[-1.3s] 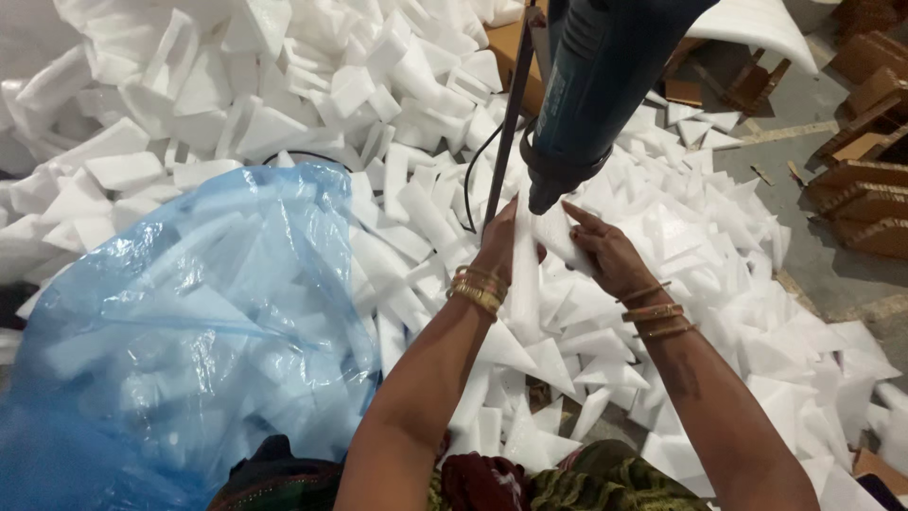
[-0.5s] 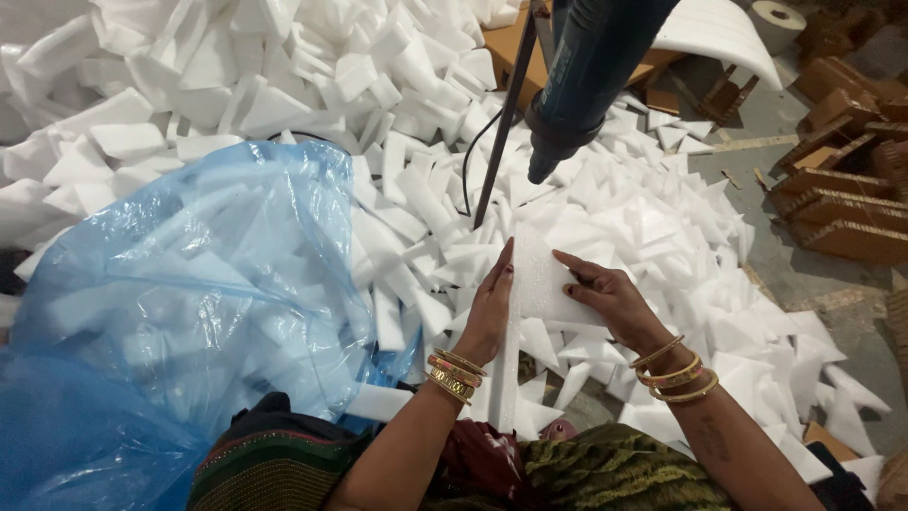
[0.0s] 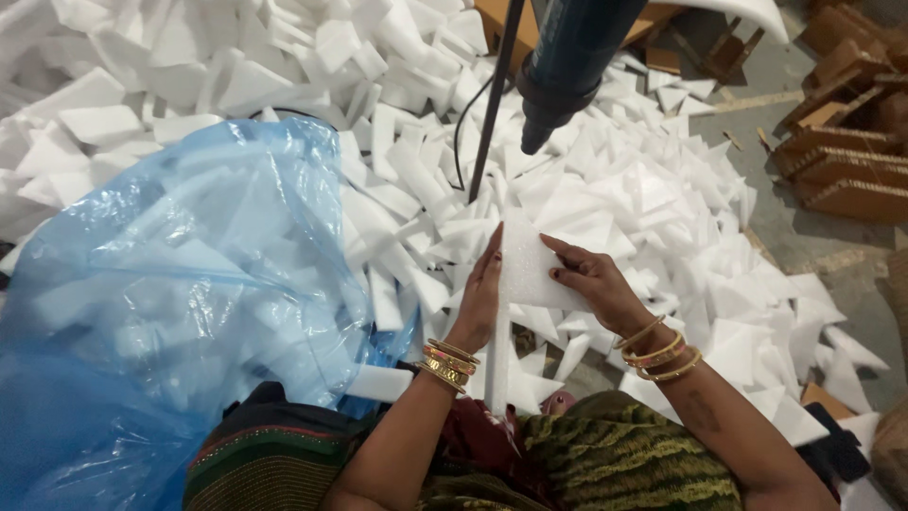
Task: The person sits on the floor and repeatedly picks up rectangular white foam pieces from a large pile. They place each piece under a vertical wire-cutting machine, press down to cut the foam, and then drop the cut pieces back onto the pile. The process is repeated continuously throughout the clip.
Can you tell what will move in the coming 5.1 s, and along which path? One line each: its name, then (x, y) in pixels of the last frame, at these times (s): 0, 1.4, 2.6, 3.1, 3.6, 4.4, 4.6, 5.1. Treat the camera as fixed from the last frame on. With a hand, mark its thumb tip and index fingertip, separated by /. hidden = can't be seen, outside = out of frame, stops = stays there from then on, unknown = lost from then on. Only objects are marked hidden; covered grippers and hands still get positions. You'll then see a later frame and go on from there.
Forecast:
long white foam strip: (498, 324) (453, 294) (508, 325) (481, 325) (487, 329) (493, 317) (496, 314) (507, 209)
white foam triangle: (536, 273) (496, 307) (531, 358) (516, 359) (522, 363) (526, 347) (531, 341) (552, 233)
white foam triangle: hidden (580, 306) (535, 284) (543, 289) (527, 294) (528, 284) (531, 279) (539, 184)
left hand: (498, 259)/(504, 227) (429, 236)/(421, 214) (499, 269)/(486, 239) (482, 257)/(486, 241) (490, 260)/(490, 243) (485, 247)/(490, 234) (484, 244)/(495, 233) (508, 146)/(520, 136)
right hand: (553, 276)/(543, 238) (599, 319)/(599, 300) (515, 301)/(520, 285) (575, 286)/(553, 274) (542, 299)/(532, 258) (540, 289)/(524, 252) (544, 283)/(527, 250) (551, 180)/(539, 159)

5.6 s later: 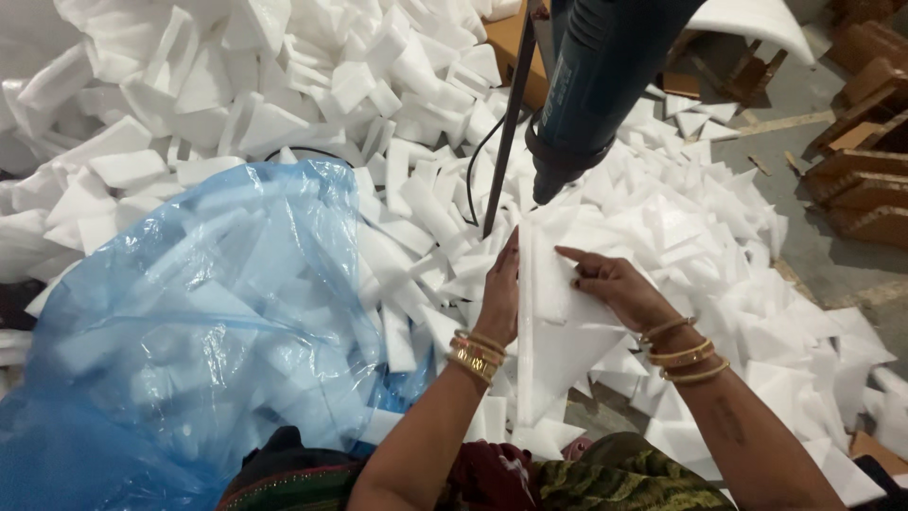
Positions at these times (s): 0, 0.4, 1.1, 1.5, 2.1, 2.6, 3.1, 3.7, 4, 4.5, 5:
long white foam strip: (526, 319) (529, 363) (525, 378) (539, 395) (526, 276) (551, 352) (566, 376) (547, 307) (514, 246) (526, 286) (531, 376)
white foam triangle: (566, 352) (567, 397) (551, 419) (543, 447) (568, 299) (550, 334) (553, 359) (530, 289) (503, 231) (513, 268) (517, 362)
white foam triangle: (553, 281) (560, 327) (571, 355) (512, 351) (585, 288) (581, 315) (584, 338) (560, 264) (533, 217) (543, 247) hidden
left hand: (517, 252)/(526, 228) (518, 290)/(524, 262) (549, 323)/(544, 278) (531, 319)/(573, 315) (484, 302)/(499, 301) (539, 342)/(535, 294) (548, 352)/(548, 305) (526, 278)/(529, 237) (503, 206)/(507, 171) (508, 248)/(508, 215) (514, 351)/(516, 298)
right hand: (575, 286)/(558, 254) (572, 327)/(555, 283) (578, 335)/(569, 284) (599, 332)/(575, 287) (651, 275)/(647, 265) (601, 285)/(590, 269) (583, 293)/(567, 284) (564, 227)/(545, 222) (542, 173)/(527, 169) (541, 213)/(529, 199) (542, 296)/(522, 267)

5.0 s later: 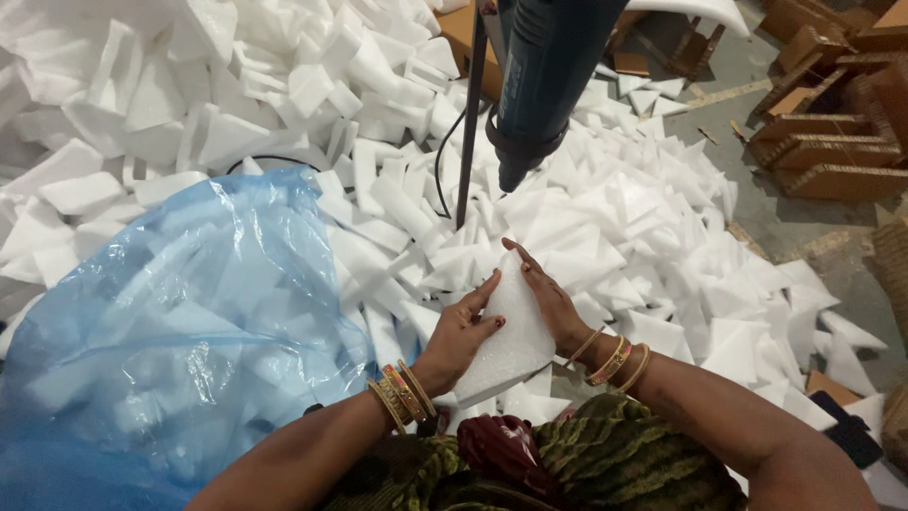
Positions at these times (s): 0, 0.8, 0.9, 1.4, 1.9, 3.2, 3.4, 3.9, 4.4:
long white foam strip: (522, 343) (516, 348) (508, 336) (484, 313) (518, 322) (510, 230) (494, 207) (532, 291) (541, 353)
white foam triangle: (508, 332) (503, 338) (496, 325) (490, 298) (520, 298) (517, 207) (523, 222) (540, 266) hidden
white foam triangle: hidden hidden hidden (473, 304) (497, 321) (491, 222) (481, 202) (515, 284) (529, 346)
left hand: (504, 322)/(502, 271) (503, 336)/(510, 269) (496, 325)/(495, 258) (462, 285)/(449, 249) (488, 313)/(486, 264) (492, 198)/(499, 166) (479, 176)/(486, 143) (508, 269)/(513, 223) (524, 330)/(524, 275)
right hand: (525, 267)/(505, 243) (540, 264)/(516, 244) (536, 275)/(518, 249) (493, 360)/(475, 326) (533, 278)/(521, 257) (552, 167)/(518, 169) (534, 148)/(517, 144) (585, 222)/(522, 223) (573, 305)/(532, 259)

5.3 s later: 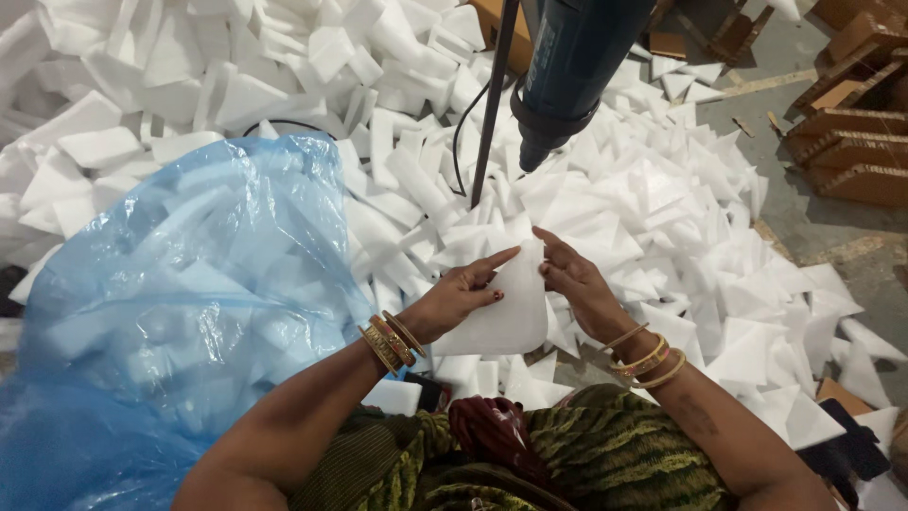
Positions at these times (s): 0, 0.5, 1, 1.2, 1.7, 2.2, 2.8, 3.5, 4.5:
long white foam strip: (516, 315) (513, 293) (350, 70) hidden hidden hidden hidden hidden hidden
white foam triangle: (504, 309) (505, 288) (342, 64) hidden hidden hidden hidden hidden hidden
blue plastic bag: (184, 319) (184, 319) (184, 319) (184, 319) (184, 319) (141, 386) (116, 366) (145, 340) (145, 340)
long white foam strip: hidden hidden hidden hidden hidden hidden (319, 344) (398, 361) (446, 355)
white foam triangle: hidden hidden hidden hidden hidden hidden hidden (533, 337) (517, 304)
left hand: (502, 295)/(518, 248) (462, 305)/(481, 269) (334, 131)/(335, 111) outside (374, 342)/(380, 328) (300, 320)/(277, 292) (292, 329)/(263, 322) (409, 347)/(391, 307) (431, 389)/(441, 336)
right hand: (543, 267)/(532, 235) (551, 251)/(540, 231) (515, 303)/(507, 289) (512, 307)/(504, 292) (558, 295)/(559, 281) (583, 303)/(588, 271) (584, 316)/(587, 297) (545, 328)/(551, 310) (535, 300)/(528, 298)

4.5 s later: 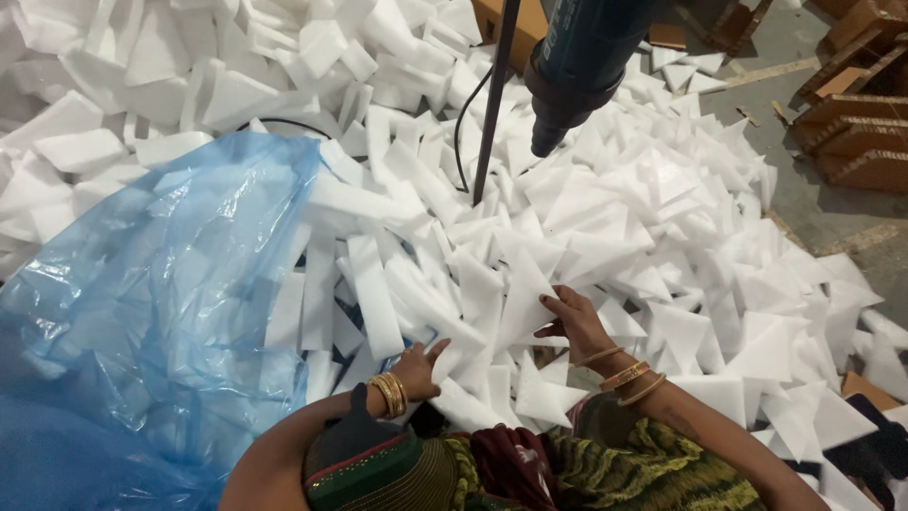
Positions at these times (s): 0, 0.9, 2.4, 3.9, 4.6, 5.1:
long white foam strip: (451, 358) (512, 346) (512, 264) (479, 309) (444, 287) (445, 315)
white foam triangle: (525, 301) (543, 292) (542, 242) (511, 261) (490, 309) (485, 340)
left hand: (436, 394)/(445, 338) (520, 310)/(523, 249) (507, 200)/(514, 181) (457, 251)/(459, 257) (438, 246)/(431, 223) (444, 274)/(438, 255)
right hand: (544, 296)/(537, 295) (554, 304)/(554, 269) (551, 226)/(543, 198) (524, 288)/(522, 254) (542, 344)/(557, 314) (529, 347)/(536, 337)

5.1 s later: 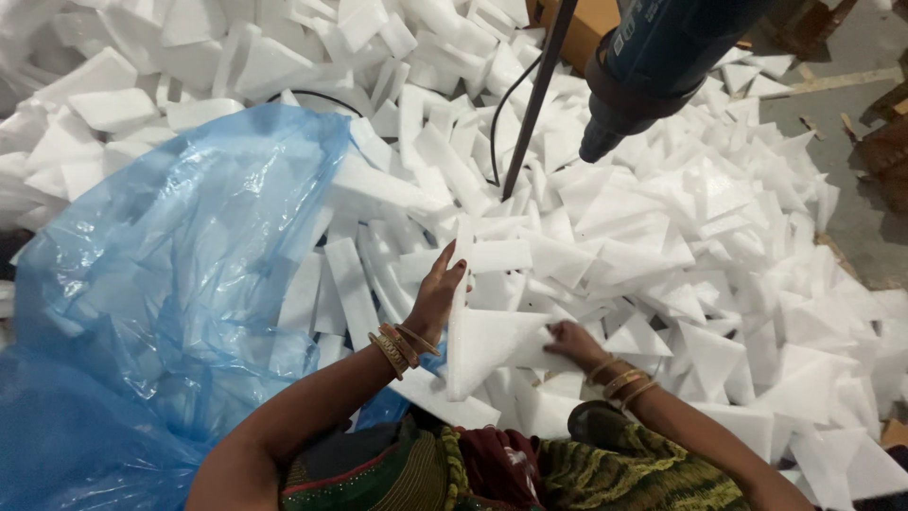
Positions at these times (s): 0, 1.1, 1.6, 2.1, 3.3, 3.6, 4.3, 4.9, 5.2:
long white foam strip: (460, 308) (493, 320) (486, 318) (493, 324) (544, 215) (540, 283) (509, 322) (504, 326) (519, 329)
white foam triangle: (499, 339) (519, 354) (510, 353) (521, 358) (599, 243) (583, 325) (541, 351) (544, 360) (498, 376)
white foam triangle: (546, 355) (543, 291) (545, 292) (541, 299) (582, 183) (586, 244) (560, 285) (549, 271) (534, 268)
left hand: (463, 266)/(459, 244) (510, 286)/(503, 247) (497, 273)/(496, 245) (506, 280)/(504, 249) (549, 143)/(566, 125) (536, 217)/(548, 195) (520, 266)/(530, 230) (512, 276)/(543, 279) (512, 288)/(552, 306)
right hand: (543, 348)/(552, 337) (553, 304)/(551, 267) (583, 309)/(565, 296) (557, 301)/(551, 260) (605, 178)/(596, 147) (605, 240)/(594, 201) (575, 287)/(571, 244) (602, 263)/(585, 223) (587, 282)/(577, 249)

